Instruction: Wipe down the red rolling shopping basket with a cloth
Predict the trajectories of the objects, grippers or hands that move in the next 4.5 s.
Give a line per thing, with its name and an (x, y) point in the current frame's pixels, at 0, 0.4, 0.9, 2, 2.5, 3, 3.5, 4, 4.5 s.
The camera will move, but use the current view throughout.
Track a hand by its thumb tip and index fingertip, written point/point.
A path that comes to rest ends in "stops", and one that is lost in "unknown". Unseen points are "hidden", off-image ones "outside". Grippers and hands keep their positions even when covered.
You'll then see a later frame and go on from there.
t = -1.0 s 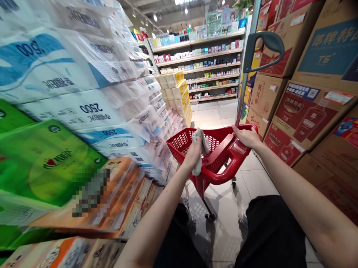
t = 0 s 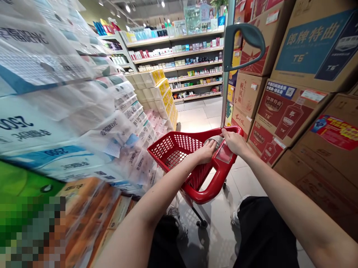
red rolling shopping basket: (195, 159) (192, 164) (191, 166) (193, 166) (195, 158) (196, 156) (196, 155) (198, 152) hidden
light grey cloth: (211, 144) (203, 166) (214, 147) (209, 166) (208, 154) (196, 158) (193, 177) (182, 161) (201, 175)
left hand: (217, 156)/(220, 143) (201, 180)/(205, 162) (217, 161)/(220, 147) (208, 180)/(207, 162) (211, 155)/(207, 154) (200, 154)/(199, 158) (198, 187)/(201, 176) (182, 165)/(187, 161) (212, 189)/(213, 171)
right hand: (224, 130)/(223, 138) (223, 133)/(222, 142) (223, 136)/(221, 142) (227, 130)/(224, 138) (225, 128)/(223, 138) (229, 125)/(227, 133) stops

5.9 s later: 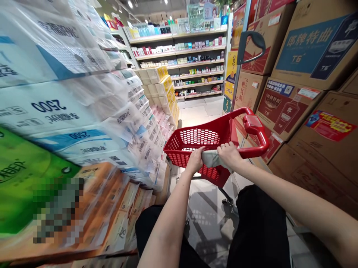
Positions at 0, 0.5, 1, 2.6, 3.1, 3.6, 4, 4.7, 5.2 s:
red rolling shopping basket: (210, 144) (205, 151) (197, 149) (201, 146) (200, 143) (199, 145) (199, 145) (196, 145) (197, 148)
light grey cloth: (211, 158) (236, 157) (213, 161) (228, 154) (227, 153) (226, 151) (222, 160) (221, 171) (209, 161)
left hand: (199, 161)/(206, 148) (200, 164)/(206, 155) (194, 164)/(196, 156) (203, 160)/(204, 151) (205, 159)/(205, 150) (204, 159)/(206, 149) (204, 160)/(206, 149) (188, 164)/(190, 152) (195, 168)/(197, 156)
right hand: (221, 152)/(221, 153) (246, 151)/(248, 147) (224, 156)/(218, 151) (233, 152)/(236, 143) unknown

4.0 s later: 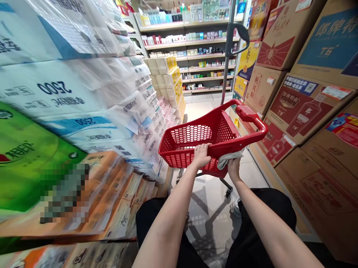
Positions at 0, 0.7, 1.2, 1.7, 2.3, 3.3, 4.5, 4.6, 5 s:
light grey cloth: (228, 159) (226, 170) (215, 158) (217, 152) (230, 149) (241, 143) (211, 155) (210, 157) (204, 159)
left hand: (209, 157)/(212, 146) (192, 159)/(196, 147) (199, 164)/(202, 152) (202, 162)/(205, 150) (204, 162)/(206, 150) (205, 162)/(207, 150) (184, 168)/(186, 161) stops
right hand: (232, 157)/(234, 152) (231, 166)/(233, 164) (215, 157)/(215, 155) (217, 159)/(212, 155) (235, 147)/(235, 143) (246, 145)/(241, 139) (213, 151)/(215, 149) (213, 150)/(215, 149) (207, 155)/(209, 152)

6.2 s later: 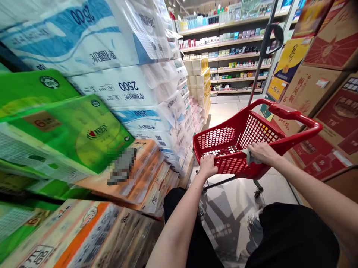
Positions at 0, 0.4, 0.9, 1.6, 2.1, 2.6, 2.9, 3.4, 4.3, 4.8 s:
light grey cloth: (249, 156) (230, 159) (267, 148) (254, 152) (234, 155) (258, 148) (273, 145) (250, 151) (252, 151) (269, 146)
left hand: (215, 166)/(215, 160) (211, 165)/(212, 159) (214, 165)/(215, 159) (211, 164)/(214, 156) (219, 165)/(220, 157) (215, 163)/(217, 155) (214, 164)/(218, 154) (207, 168)/(209, 157) (204, 168)/(209, 158) (218, 162)/(218, 154)
right hand: (253, 151)/(252, 149) (234, 154)/(235, 151) (273, 143)/(272, 142) (254, 148)/(257, 145) (236, 152)/(237, 151) (260, 144)/(260, 142) (279, 138)/(276, 137) (252, 147)/(254, 146) (256, 147)/(257, 144) (272, 141)/(272, 139)

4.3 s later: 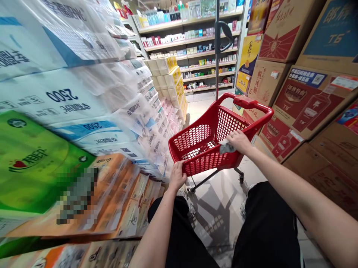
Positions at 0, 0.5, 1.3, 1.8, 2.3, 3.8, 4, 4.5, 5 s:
light grey cloth: (226, 147) (239, 139) (212, 153) (213, 153) (210, 160) (217, 164) (222, 166) stops
left hand: (183, 174)/(186, 162) (195, 164)/(195, 157) (199, 167)/(198, 156) stops
right hand: (228, 143)/(229, 139) (241, 134)/(241, 132) (215, 151)/(215, 146) (217, 152)/(210, 147) (212, 166)/(208, 161) (220, 163)/(217, 158) (224, 162)/(222, 158) (227, 164)/(225, 159) (226, 166)/(224, 161)

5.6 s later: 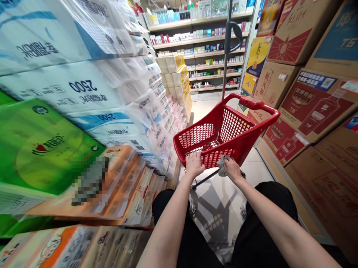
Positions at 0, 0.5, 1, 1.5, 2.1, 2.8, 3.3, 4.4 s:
light grey cloth: (222, 165) (218, 165) (214, 166) (210, 166) (208, 164) (207, 166) (211, 152) (226, 144)
right hand: (225, 163)/(223, 158) (221, 163)/(218, 159) (215, 164)/(214, 161) (214, 165)/(212, 159) (212, 162)/(209, 156) (210, 163)/(207, 159) (215, 152)/(210, 146) (229, 142)/(225, 138)

